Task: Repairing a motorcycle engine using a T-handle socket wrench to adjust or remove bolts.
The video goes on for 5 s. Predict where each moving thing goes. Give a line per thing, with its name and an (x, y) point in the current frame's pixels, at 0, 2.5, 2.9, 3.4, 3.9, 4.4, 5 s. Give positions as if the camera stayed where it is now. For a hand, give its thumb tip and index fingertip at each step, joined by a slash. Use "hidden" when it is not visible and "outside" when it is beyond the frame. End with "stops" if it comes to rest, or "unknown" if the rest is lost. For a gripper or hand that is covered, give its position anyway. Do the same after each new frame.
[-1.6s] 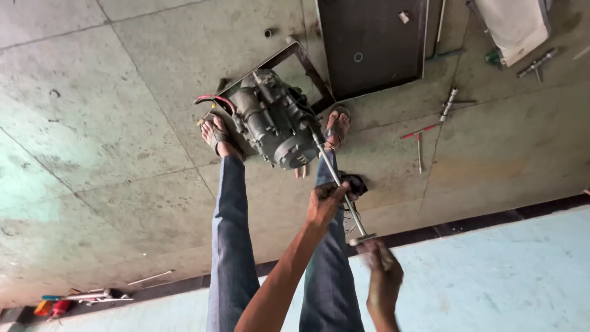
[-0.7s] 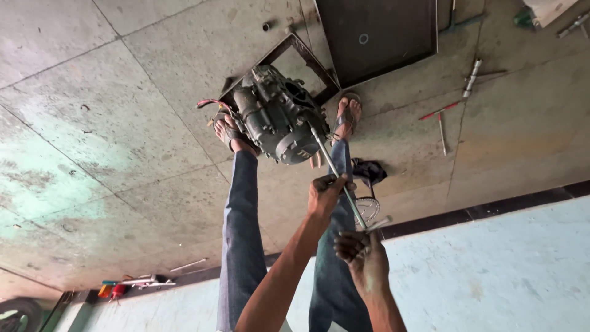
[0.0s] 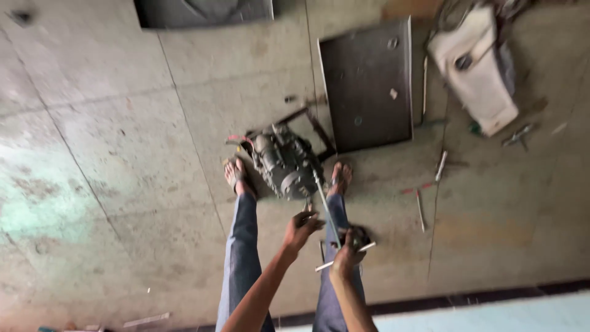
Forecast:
long steel T-handle socket wrench: (329, 218) (288, 238) (332, 200) (345, 193) (341, 192) (330, 185) (326, 179)
right hand: (350, 229)/(349, 231) (292, 244)/(294, 247) (339, 220)/(330, 217) (381, 222)/(379, 210) unknown

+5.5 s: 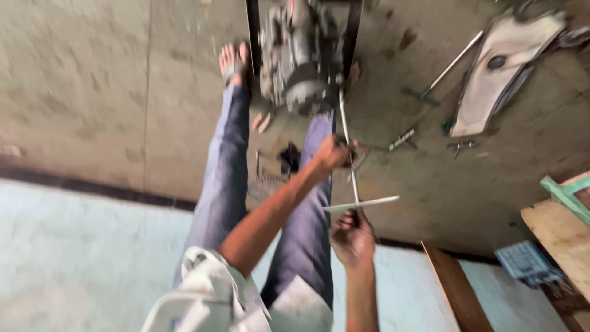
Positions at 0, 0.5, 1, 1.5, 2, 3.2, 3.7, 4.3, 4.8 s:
long steel T-handle socket wrench: (349, 149) (350, 145) (344, 144) (341, 141) (345, 149) (341, 143) (337, 143) (343, 144) (345, 149)
left hand: (355, 142)/(353, 149) (351, 137)/(350, 145) (351, 133)/(350, 145) (347, 132)/(347, 140) (348, 136)/(347, 145) (350, 135)/(353, 145) (341, 133)/(345, 143) (349, 131)/(353, 140) (350, 131)/(355, 143)
right hand: (360, 213)/(351, 218) (359, 183)/(366, 170) (363, 203)/(360, 196) (359, 213)/(359, 206) (345, 205)/(371, 190) (354, 208)/(367, 196) (348, 212)/(354, 202) (347, 208)/(365, 194) (350, 223)/(365, 211)

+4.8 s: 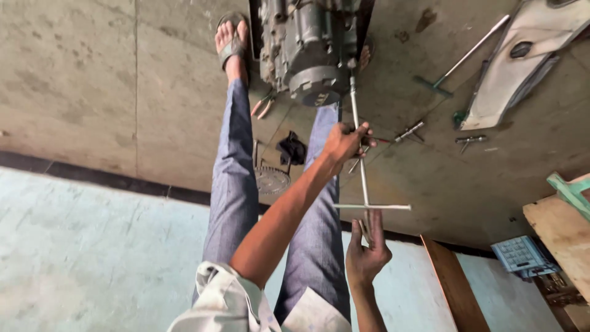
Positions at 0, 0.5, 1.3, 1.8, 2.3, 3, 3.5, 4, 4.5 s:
long steel T-handle socket wrench: (359, 140) (361, 135) (357, 132) (360, 141) (359, 133) (347, 119) (361, 131) (358, 129) (352, 131)
left hand: (367, 122)/(370, 135) (371, 141)/(374, 152) (366, 130)/(366, 150) (362, 118)/(360, 139) (366, 116)/(362, 137) (357, 100)/(359, 123) (362, 99)/(369, 118) (360, 95)/(367, 114) (353, 86)/(367, 109)
right hand: (360, 222)/(376, 210) (369, 208)/(373, 200) (366, 165)/(370, 155) (367, 184)/(377, 169) (335, 180)/(373, 168) (344, 165)/(345, 141) (359, 174)/(382, 162) (336, 203)/(336, 193) (406, 200)/(410, 186)

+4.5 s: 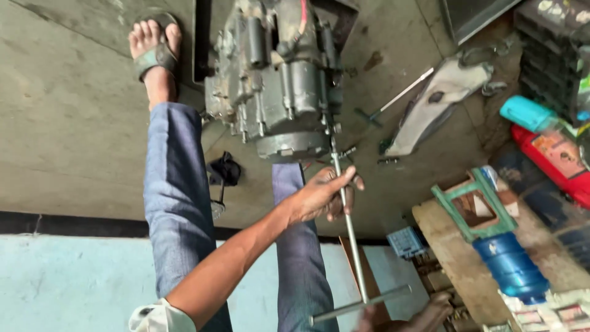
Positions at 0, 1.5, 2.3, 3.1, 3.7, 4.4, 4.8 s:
long steel T-handle socket wrench: (348, 217) (346, 206) (352, 224) (344, 215) (338, 215) (330, 213) (342, 215)
left hand: (351, 169)/(362, 191) (350, 183)/(366, 193) (356, 187)/(364, 189) (351, 200)/(336, 194) (343, 197)/(332, 193) (338, 206)/(335, 212) (339, 204)/(334, 212)
right hand: (404, 294)/(396, 265) (335, 284)/(343, 247) (366, 275)/(358, 252) (350, 260)/(355, 240) (343, 255)/(348, 236) (331, 264)/(323, 258) (365, 283)/(354, 268)

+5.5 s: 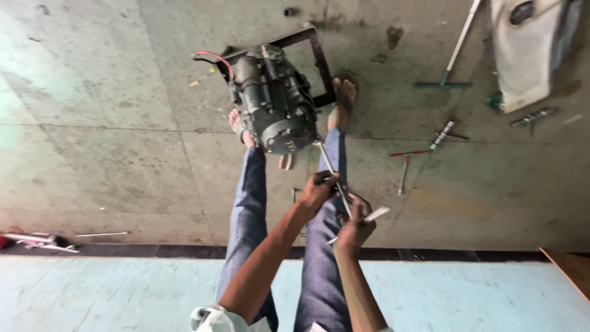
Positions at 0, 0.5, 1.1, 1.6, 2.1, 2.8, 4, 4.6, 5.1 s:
long steel T-handle socket wrench: (336, 183) (339, 175) (361, 181) (335, 188) (336, 184) (328, 179) (325, 172) (328, 177) (330, 178)
left hand: (336, 175)/(339, 182) (289, 166)/(284, 158) (227, 158)/(226, 150) (268, 145)/(271, 144) (260, 142)/(265, 143) (333, 173)/(336, 177) (328, 166)/(330, 172) stops
right hand: (353, 205)/(346, 198) (357, 194)/(350, 194) (374, 199)/(368, 199) (343, 213)/(336, 210) (349, 207)/(342, 205) (350, 215)/(347, 209) (350, 227)/(354, 221) (352, 218)/(348, 218) (346, 220)/(337, 218)

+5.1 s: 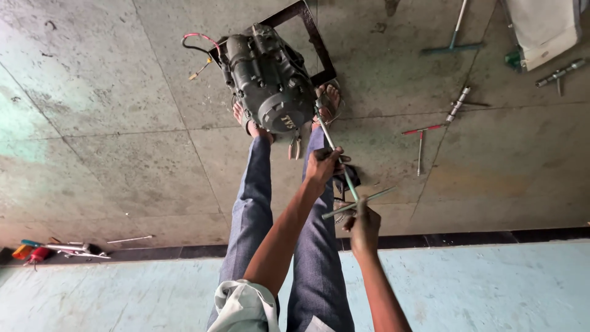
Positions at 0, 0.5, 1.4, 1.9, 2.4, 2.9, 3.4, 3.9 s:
long steel T-handle socket wrench: (339, 161) (342, 159) (330, 144) (330, 141) (326, 142) (337, 152) stops
left hand: (340, 147)/(343, 154) (342, 147)/(344, 156) (333, 140)/(340, 136) (333, 137)/(339, 134) (330, 137)/(336, 134) (341, 153)/(343, 153) (338, 150)/(342, 152) (338, 148)/(340, 156)
right hand: (358, 204)/(350, 202) (365, 200)/(348, 201) (348, 186)/(349, 169) (346, 174)/(347, 158) (334, 175)/(336, 159) (348, 187)/(350, 174) (348, 183)/(349, 169) (364, 194)/(381, 182)

